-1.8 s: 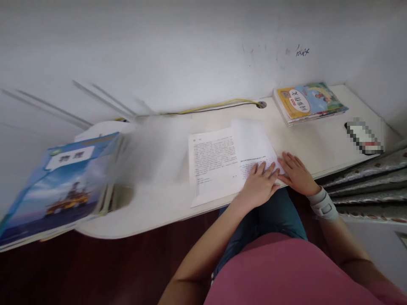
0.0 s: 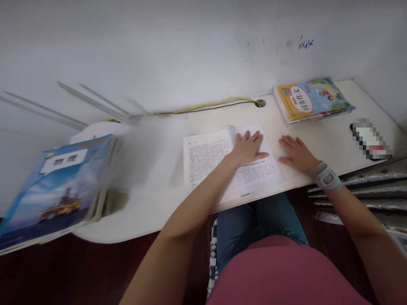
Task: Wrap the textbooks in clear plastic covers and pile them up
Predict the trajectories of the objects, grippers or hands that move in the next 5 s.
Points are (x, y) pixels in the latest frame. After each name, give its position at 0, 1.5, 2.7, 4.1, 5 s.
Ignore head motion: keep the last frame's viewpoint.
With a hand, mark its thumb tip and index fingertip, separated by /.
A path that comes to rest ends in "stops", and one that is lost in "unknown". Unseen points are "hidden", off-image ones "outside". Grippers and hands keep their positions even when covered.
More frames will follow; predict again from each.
green illustrated textbook: (232, 165) (236, 163) (241, 160) (242, 164) (246, 161)
left hand: (269, 155)/(264, 136) (261, 169)/(251, 145) (236, 162)/(223, 145) (205, 175)/(192, 160) (205, 177)/(200, 163)
right hand: (278, 159)/(279, 141) (274, 159)/(278, 139) (276, 159)/(279, 140) (248, 182)/(252, 163) (256, 179)/(258, 162)

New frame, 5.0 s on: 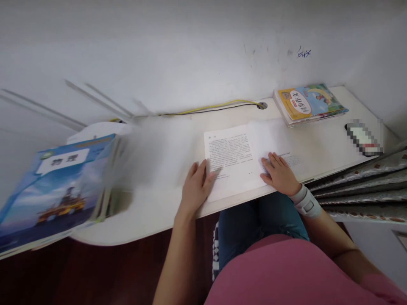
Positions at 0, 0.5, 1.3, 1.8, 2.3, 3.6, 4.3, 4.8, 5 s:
green illustrated textbook: (252, 158) (253, 157) (276, 151) (274, 152) (266, 155) (256, 158) stops
left hand: (213, 173)/(207, 162) (212, 164)/(209, 154) (256, 176)/(249, 161) (257, 179)/(250, 162) unknown
right hand: (262, 175)/(263, 159) (262, 175)/(263, 160) (299, 154)/(298, 143) (297, 154)/(295, 148) (253, 173)/(243, 162) (350, 147)/(359, 142) (226, 152)/(223, 138) (226, 145)/(229, 135) (226, 147)/(229, 136)

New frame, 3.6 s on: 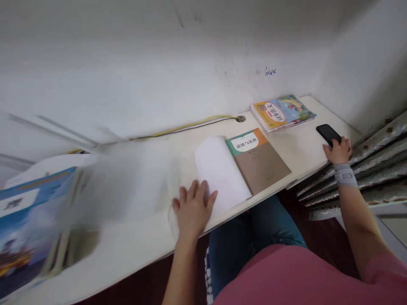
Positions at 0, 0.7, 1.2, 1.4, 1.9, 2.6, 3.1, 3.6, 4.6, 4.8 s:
left hand: (213, 193)/(204, 182) (214, 194)/(213, 186) (214, 195)/(210, 181) (214, 195)/(211, 183) (211, 195)/(213, 184) (217, 197)/(211, 185) (229, 194)/(219, 179) (224, 198)/(217, 184) (228, 192)/(221, 179) (224, 193)/(217, 181)
right hand: (324, 146)/(331, 140) (208, 168)/(203, 155) (208, 162)/(211, 151) (208, 163)/(210, 152) (205, 163)/(206, 151) (238, 197)/(232, 177) (238, 200)/(230, 179) (235, 193)/(231, 175) (236, 186)/(239, 169) (236, 186)/(238, 169)

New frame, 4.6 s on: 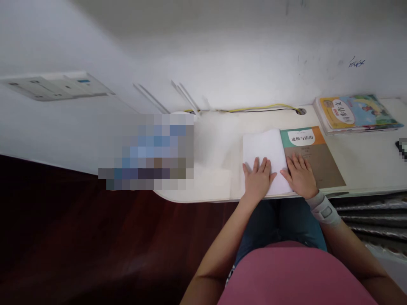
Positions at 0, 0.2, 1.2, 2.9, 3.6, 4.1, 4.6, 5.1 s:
clear plastic book cover: (279, 162) (279, 162) (279, 162) (291, 153) (291, 153) (293, 158) (288, 155) (286, 154)
left hand: (275, 173)/(270, 160) (271, 172)/(267, 160) (239, 165)/(239, 152) (261, 136)/(259, 142) (266, 137)/(262, 135) (281, 152)/(275, 140) (270, 126)/(268, 129) (260, 128)/(262, 129)
right hand: (282, 170)/(288, 157) (283, 170)/(287, 157) (281, 178)/(278, 165) (320, 159)/(312, 155) (331, 141)/(327, 142) (307, 158)/(310, 146) (326, 142)/(326, 146) (319, 135)/(318, 133)

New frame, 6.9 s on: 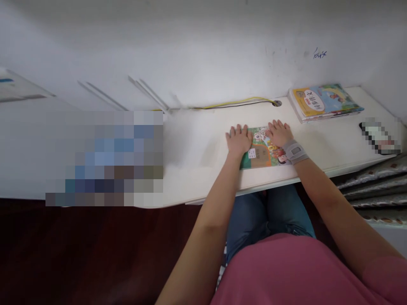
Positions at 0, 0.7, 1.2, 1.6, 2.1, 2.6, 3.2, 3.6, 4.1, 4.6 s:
left hand: (251, 133)/(246, 126) (244, 135)/(238, 128) (235, 136)/(229, 128) (235, 130)/(231, 124) (233, 131)/(228, 134) unknown
right hand: (266, 131)/(268, 124) (248, 136)/(247, 130) (271, 131)/(272, 123) (273, 129)/(272, 124) (282, 125)/(281, 123) (282, 120)/(285, 122) (282, 122)/(283, 126) (270, 127)/(269, 120) (274, 133)/(273, 125) (275, 129)/(274, 124)

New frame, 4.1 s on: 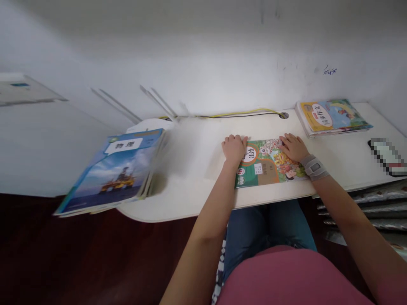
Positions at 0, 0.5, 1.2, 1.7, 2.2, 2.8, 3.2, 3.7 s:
left hand: (245, 139)/(240, 141) (247, 141)/(245, 141) (243, 142)/(239, 144) (264, 139)/(265, 140) (268, 141)/(265, 143) (262, 138)/(260, 140) (242, 139)/(240, 139) (239, 140)/(240, 139)
right hand: (280, 147)/(280, 138) (282, 143)/(281, 137) (291, 134)/(293, 140) (293, 133)/(292, 139) (284, 137)/(283, 133) (272, 152)/(270, 141) (276, 150)/(275, 140) (289, 148)/(289, 137)

